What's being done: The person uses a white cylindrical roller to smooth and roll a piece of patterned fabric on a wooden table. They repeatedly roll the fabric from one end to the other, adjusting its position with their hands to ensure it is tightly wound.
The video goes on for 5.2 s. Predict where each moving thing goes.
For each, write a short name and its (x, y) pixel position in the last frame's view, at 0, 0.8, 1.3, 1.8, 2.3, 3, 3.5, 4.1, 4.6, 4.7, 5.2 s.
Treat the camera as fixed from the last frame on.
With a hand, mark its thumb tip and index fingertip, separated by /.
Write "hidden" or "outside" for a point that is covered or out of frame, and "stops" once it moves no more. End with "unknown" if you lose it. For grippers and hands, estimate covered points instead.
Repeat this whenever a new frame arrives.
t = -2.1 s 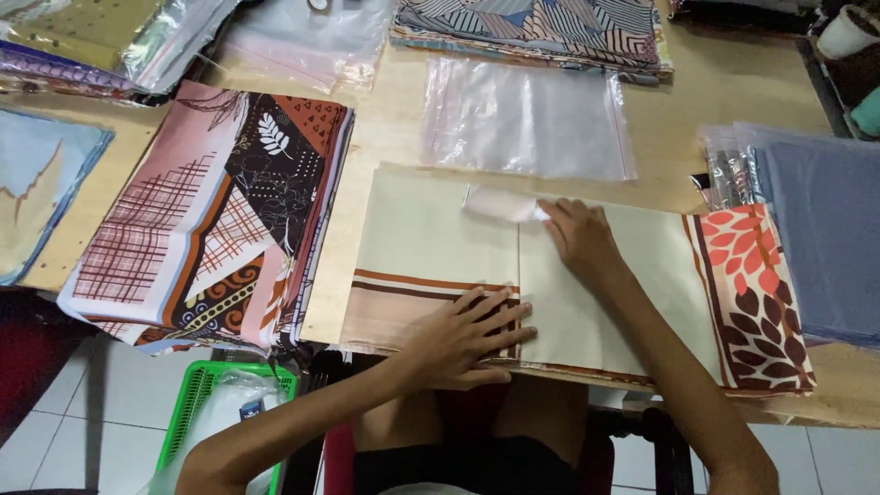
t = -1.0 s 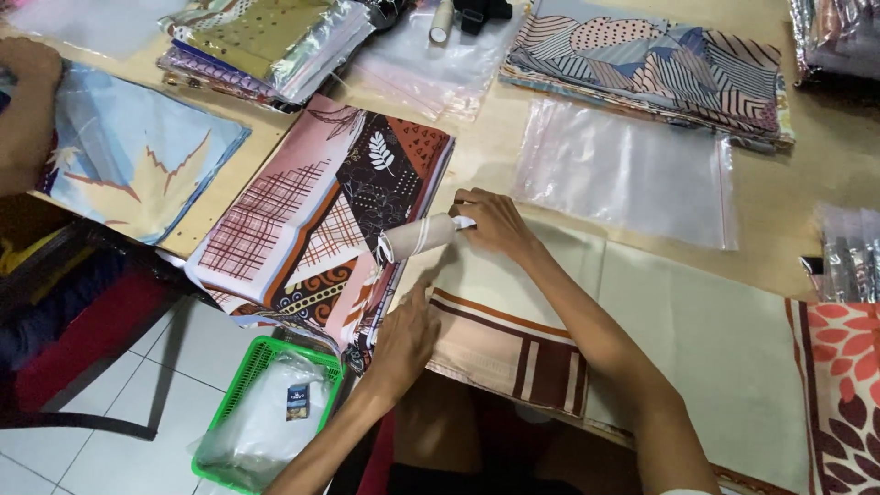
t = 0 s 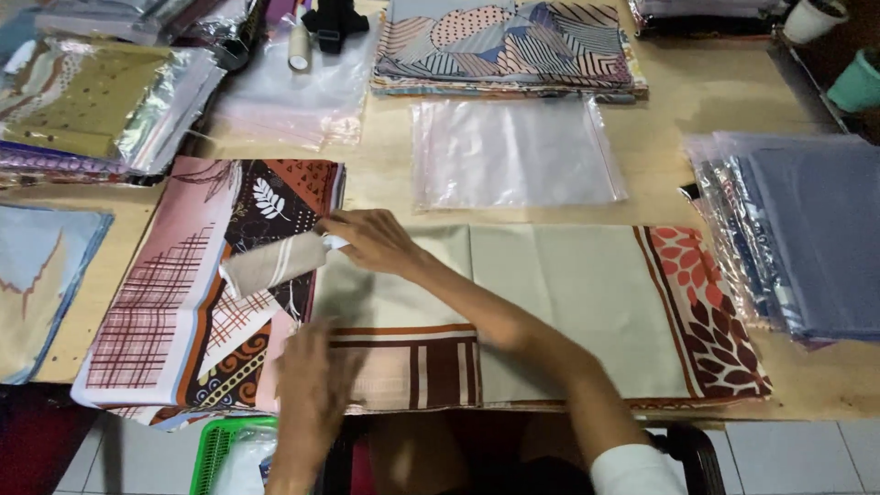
white lint roller: (285, 260) (371, 240) (349, 249) (383, 229) (472, 223) (590, 246) (506, 336) (495, 374) (677, 382) (659, 381) (617, 362)
left hand: (364, 355)/(342, 320) (482, 426)/(495, 364) (378, 368)/(381, 315) (360, 255)/(353, 222) (400, 257)/(380, 225) (474, 273)/(465, 233) (477, 273)/(466, 229) (479, 275)/(466, 229) (477, 278)/(466, 233) (482, 284)/(479, 241) (520, 375)/(518, 318)
right hand: (343, 236)/(320, 227) (406, 247)/(400, 229) (391, 255)/(376, 235) (412, 279)/(402, 282) (479, 271)/(472, 275) (584, 294)/(573, 291) (506, 402)/(496, 388) (497, 444)/(486, 439) (664, 446)/(644, 439) (642, 448)/(623, 441) (613, 428)/(594, 419)

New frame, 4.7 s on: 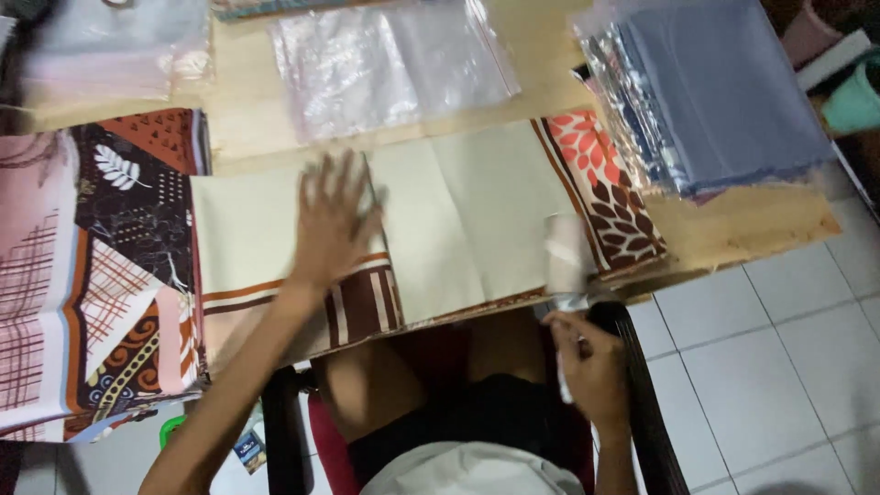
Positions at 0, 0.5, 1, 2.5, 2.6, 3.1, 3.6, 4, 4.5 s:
white lint roller: (567, 263) (529, 256) (493, 264) (556, 134) (543, 133) (320, 209) (336, 154) (364, 227) (285, 185)
left hand: (382, 208)/(367, 163) (434, 289)/(420, 234) (456, 323)/(447, 252) (388, 205)/(370, 164) (389, 208)/(373, 165) (464, 353)/(475, 298) (421, 355)/(417, 286) (420, 352)/(418, 284) (333, 319)/(317, 265)
right hand: (558, 327)/(542, 325) (534, 317)/(517, 313) (506, 323)/(490, 328) (555, 181)/(542, 184) (544, 181)/(533, 182) (383, 231)/(370, 209) (381, 161)/(371, 147) (410, 220)/(395, 204) (335, 192)/(324, 176)

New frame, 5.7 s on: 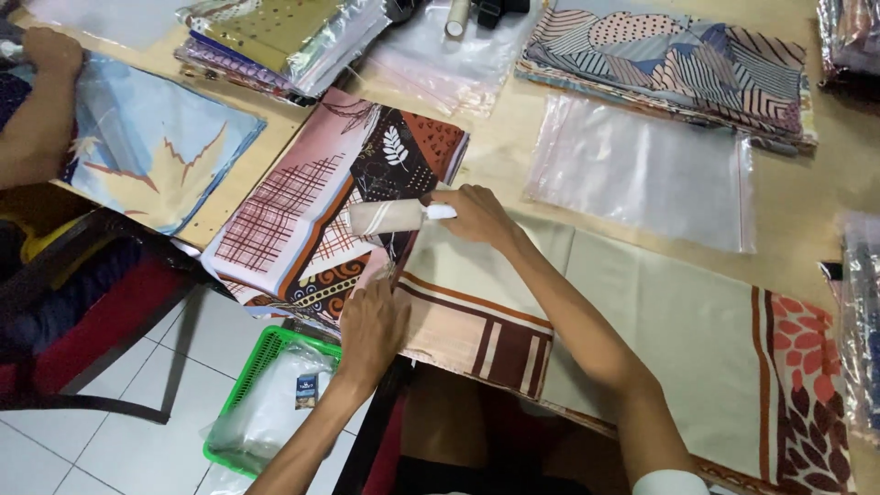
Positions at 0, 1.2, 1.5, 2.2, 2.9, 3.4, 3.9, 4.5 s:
white lint roller: (395, 216) (503, 129) (593, 118) (688, 161) (707, 235) (705, 240) (717, 238) (734, 239)
cream fabric with stripes and leaf print: (619, 337) (678, 348) (708, 357) (710, 362) (686, 362) (684, 356) (702, 362) (705, 362)
left hand: (412, 311)/(389, 294) (506, 327)/(532, 320) (588, 348)/(598, 335) (673, 400)/(710, 391) (687, 456)/(713, 444) (604, 430)/(643, 393) (565, 403)/(597, 378) (566, 399)/(590, 385)
right hand: (437, 221)/(427, 205) (545, 175)/(538, 176) (625, 183)/(616, 181) (715, 224)/(714, 229) (709, 287)/(712, 283) (701, 297)/(712, 290) (715, 298)/(722, 295) (723, 302)/(732, 295)

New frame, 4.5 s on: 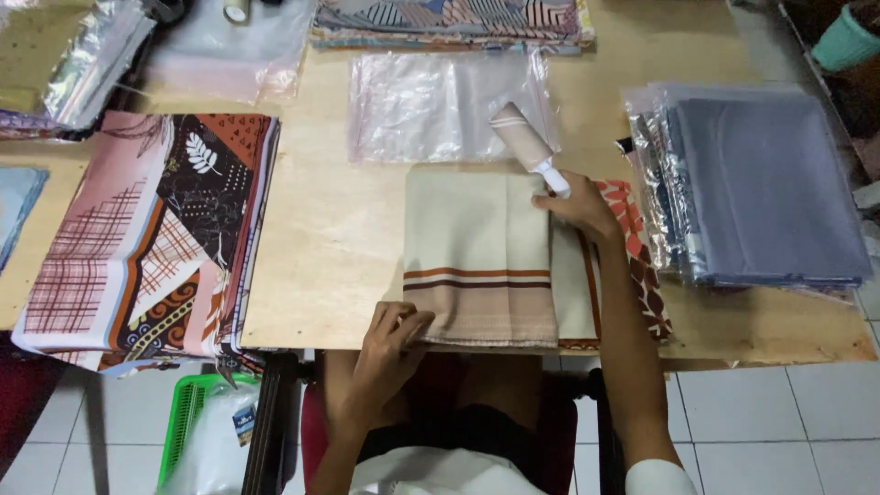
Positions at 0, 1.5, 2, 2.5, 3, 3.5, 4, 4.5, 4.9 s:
white lint roller: (525, 143) (536, 181) (520, 187) (429, 175) (425, 208) (491, 178) (568, 179) (550, 269) (553, 342)
left hand: (419, 335)/(429, 315) (524, 329)/(523, 335) (506, 324)/(491, 319) (486, 348)/(509, 303) (489, 348)/(510, 303) (452, 208)/(453, 175) (464, 223)/(457, 185) (543, 231)/(567, 208) (541, 229)/(565, 202)
right hand: (535, 202)/(542, 193) (541, 245)/(556, 241) (546, 222)/(552, 221) (460, 186)/(464, 180) (456, 218)/(462, 210) (501, 239)/(486, 237) (574, 230)/(570, 228) (588, 279)/(581, 263) (597, 352)/(587, 330)

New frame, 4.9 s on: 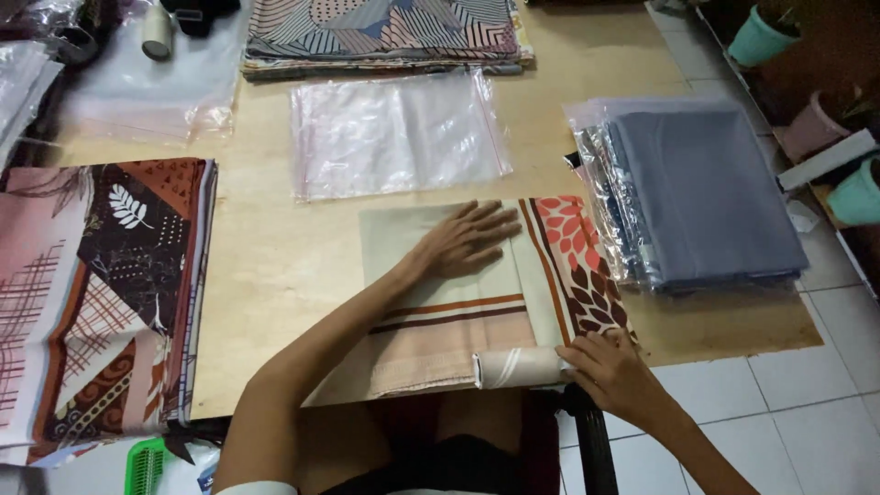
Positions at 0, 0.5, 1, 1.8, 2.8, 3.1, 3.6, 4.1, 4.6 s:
white lint roller: (525, 367) (449, 275) (337, 256) (222, 235) (535, 332) (454, 336) (457, 279) (516, 258) (482, 226)
cream fabric with stripes and leaf print: (488, 292) (488, 292) (491, 289) (388, 296) stops
left hand: (502, 254)/(522, 225) (402, 324)/(373, 281) (381, 344)/(373, 316) (265, 332)/(234, 300) (406, 333)/(403, 284) (399, 330)/(402, 284) (394, 279)/(396, 252) (394, 255)/(388, 244) (398, 250)/(397, 220)
right hand: (569, 372)/(558, 352) (470, 252)/(437, 237) (386, 226)/(362, 227) (284, 215)/(256, 205) (530, 395)/(514, 400) (461, 402)/(446, 404) (457, 343)/(442, 329) (509, 312)/(499, 308) (476, 275)/(468, 271)

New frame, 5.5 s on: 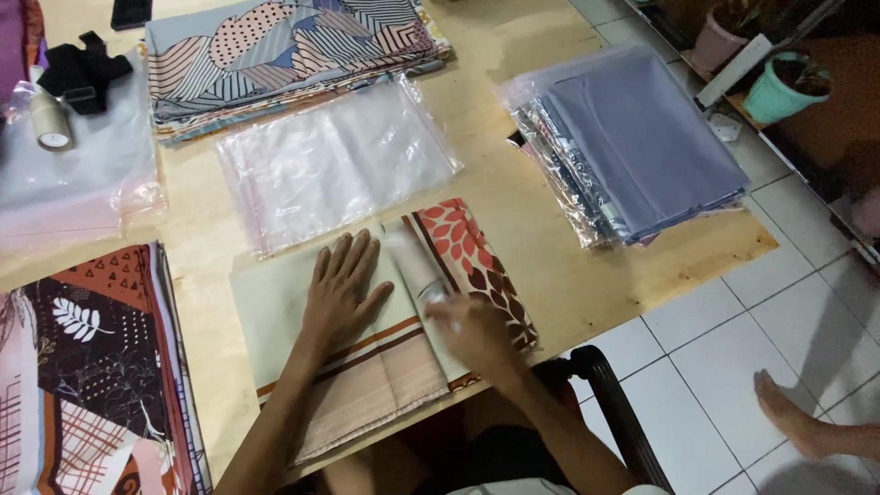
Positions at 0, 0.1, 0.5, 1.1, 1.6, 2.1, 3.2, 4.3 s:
white lint roller: (418, 267) (421, 273) (470, 270) (457, 339) (484, 335) (525, 319) (544, 311) (462, 336)
right hand: (437, 322)/(420, 319) (441, 326)/(427, 323) (485, 332)/(472, 325) (476, 405)/(463, 397) (494, 408)/(481, 397) (525, 387)/(517, 372) (545, 371)/(534, 356) (481, 400)/(466, 392)

